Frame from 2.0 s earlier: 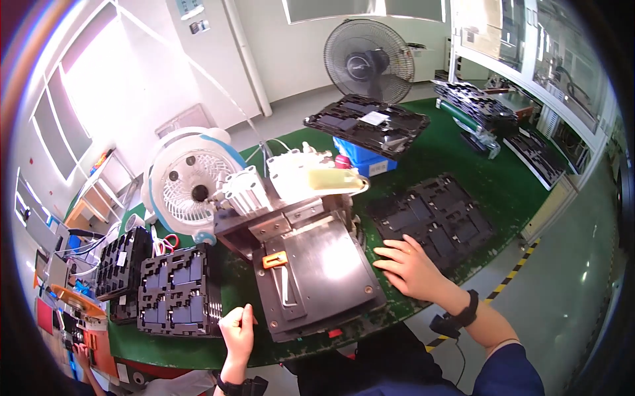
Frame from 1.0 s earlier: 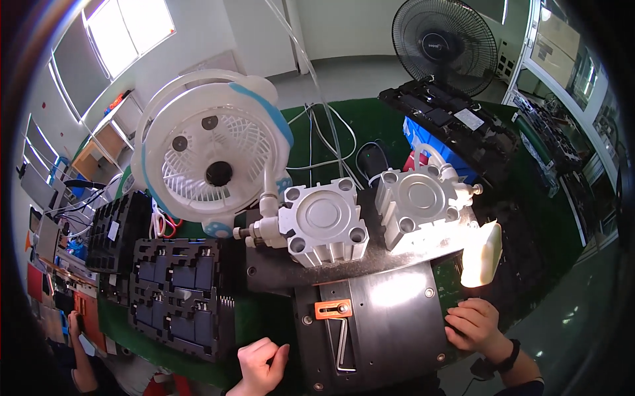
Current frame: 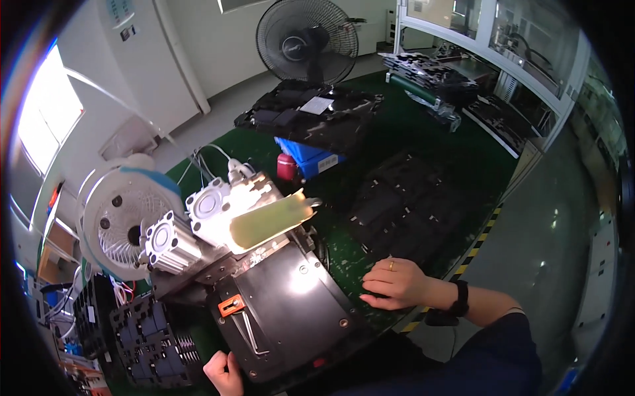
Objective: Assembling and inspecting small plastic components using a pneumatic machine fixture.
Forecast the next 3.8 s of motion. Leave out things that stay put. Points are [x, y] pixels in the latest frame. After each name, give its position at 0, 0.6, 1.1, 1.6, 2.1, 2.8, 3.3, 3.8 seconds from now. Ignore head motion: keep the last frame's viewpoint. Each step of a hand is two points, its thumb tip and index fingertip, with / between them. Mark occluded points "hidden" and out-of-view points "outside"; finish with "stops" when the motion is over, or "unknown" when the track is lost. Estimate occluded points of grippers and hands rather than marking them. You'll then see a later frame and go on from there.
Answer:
stack of black trays holding parts: [154, 344] [154, 344] [154, 344] [154, 344] [156, 346] [172, 352] [172, 361] [171, 364]
left hand: [228, 352]/[225, 367] [243, 355]/[240, 364] [133, 336]/[126, 329] [130, 317]/[123, 321] [128, 344]/[123, 342] [143, 348]/[138, 345] [142, 325]/[138, 313] [148, 345]/[130, 330]
right hand: [366, 296]/[370, 288] [384, 274]/[378, 265] [274, 341]/[271, 344] [185, 346]/[182, 336] [177, 324]/[169, 317] [197, 335]/[186, 326] [206, 338]/[195, 324] [250, 371]/[193, 327]

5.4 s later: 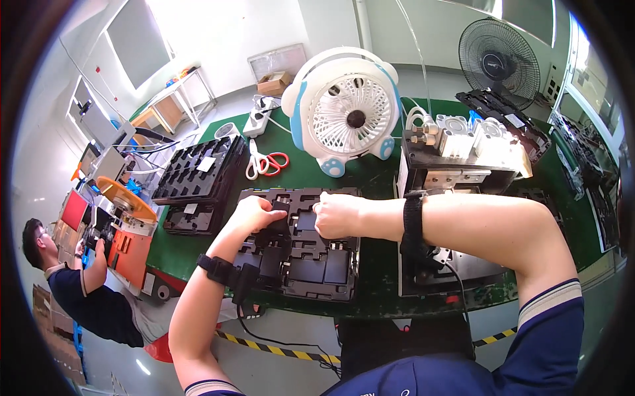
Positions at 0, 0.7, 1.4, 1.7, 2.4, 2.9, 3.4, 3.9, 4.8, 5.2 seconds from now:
small black rectangular part with metal tabs: [279, 216] [301, 218] [339, 235] [384, 277] hidden hidden [347, 232] stops
left hand: [287, 215]/[267, 222] [302, 216]/[291, 227] [335, 220]/[325, 217] [419, 258]/[407, 260] [372, 167]/[388, 192] [336, 158]/[350, 179] [335, 109]/[341, 154] [508, 176]/[486, 178] [434, 306]/[446, 266] [442, 319]/[455, 262]
right hand: [331, 228]/[335, 222] [375, 235]/[377, 235] [498, 213]/[490, 210] [504, 198]/[496, 192] [491, 247]/[487, 237] [475, 268]/[474, 244] [462, 291]/[455, 267] [371, 294]/[367, 248] [472, 276]/[474, 247] [461, 243]/[462, 231]

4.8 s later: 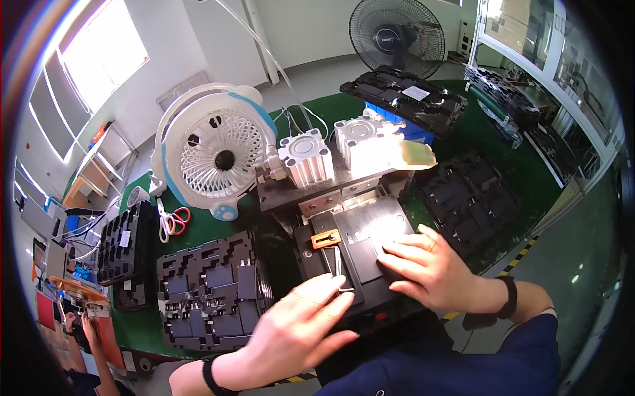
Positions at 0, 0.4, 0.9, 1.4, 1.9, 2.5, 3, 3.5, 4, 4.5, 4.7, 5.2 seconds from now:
small black rectangular part with metal tabs: [365, 260] [365, 258] [361, 249] [363, 252] [363, 252] [356, 236] [359, 238] [358, 237] [370, 253] [229, 261] [180, 273] [196, 275]
left hand: [351, 338]/[347, 297] [372, 342]/[367, 281] [366, 352]/[370, 287] [366, 351]/[370, 287] [362, 344]/[362, 276] [366, 319]/[353, 261] [366, 316]/[357, 261] [367, 316]/[356, 264] [342, 280]/[338, 250] [229, 278]/[225, 273] [178, 278]/[174, 266] [205, 299]/[193, 279]
right hand: [393, 289]/[386, 259] [368, 259]/[365, 247] [373, 255]/[356, 231] [375, 266]/[356, 245] [384, 287]/[377, 264] [370, 252]/[369, 226] [371, 254]/[375, 229] [371, 254]/[374, 228] [379, 245]/[388, 220] [325, 287]/[316, 265] [279, 302]/[274, 287] [270, 283]/[259, 282]

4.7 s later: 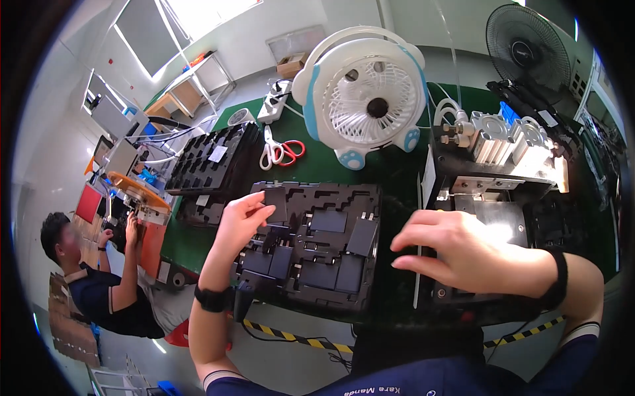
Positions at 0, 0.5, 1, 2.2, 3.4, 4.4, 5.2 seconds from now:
small black rectangular part with metal tabs: [277, 205] [292, 212] stops
small black rectangular part with metal tabs: [362, 236] [355, 240] hidden [478, 252] [483, 253] stops
left hand: [273, 210]/[271, 196] [292, 240]/[286, 216] [282, 227]/[274, 195] [447, 342]/[478, 281] [445, 339]/[476, 280] [447, 341]/[477, 279] [446, 336]/[475, 276]
right hand: [404, 268]/[402, 251] [375, 246]/[365, 241] [382, 258]/[381, 254] [484, 260]/[482, 231] [491, 260]/[490, 244] [488, 262]/[487, 244] [492, 264]/[497, 243]

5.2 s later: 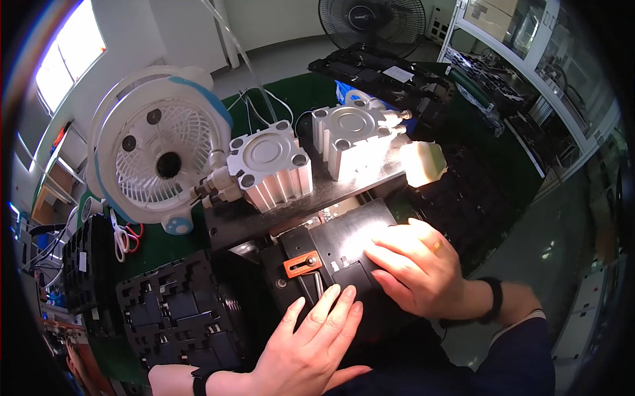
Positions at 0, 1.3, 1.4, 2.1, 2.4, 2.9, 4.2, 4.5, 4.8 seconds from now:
small black rectangular part with metal tabs: [352, 280] [338, 248] [338, 249] [354, 269] [325, 287] [193, 289] [201, 286] stops
small black rectangular part with metal tabs: hidden hidden hidden hidden hidden hidden [177, 342] [196, 330] [226, 294]
right hand: [376, 282]/[369, 262] [353, 273]/[358, 242] [352, 273]/[357, 242] [370, 263]/[374, 225] [347, 289]/[350, 248] [328, 361]/[321, 352] [231, 347]/[224, 346] [287, 374]/[286, 365] [400, 284]/[398, 277]

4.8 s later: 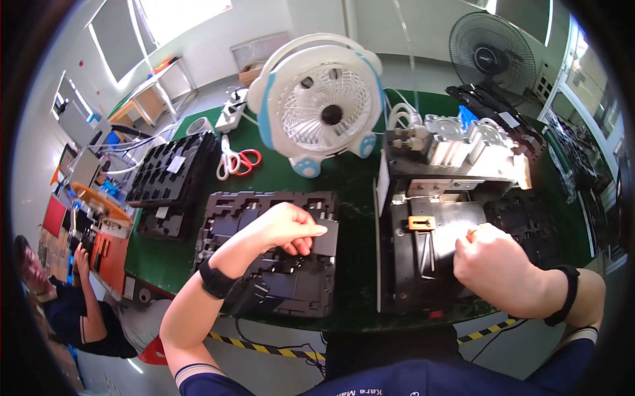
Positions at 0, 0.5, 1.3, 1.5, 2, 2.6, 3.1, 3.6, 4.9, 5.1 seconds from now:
small black rectangular part with metal tabs: hidden [446, 265] [443, 262] [443, 256] [446, 263] [441, 229] [440, 231] [451, 237] [240, 269] [243, 273]
left hand: [326, 229]/[310, 241] [400, 298]/[409, 268] unknown
right hand: [477, 268]/[478, 261] [460, 292]/[455, 274] [452, 269]/[446, 245] [452, 258]/[448, 233] [452, 302]/[459, 278] [446, 246]/[456, 222] [446, 249]/[457, 226] [462, 241]/[473, 219] [350, 255]/[342, 245] [349, 249]/[334, 241]

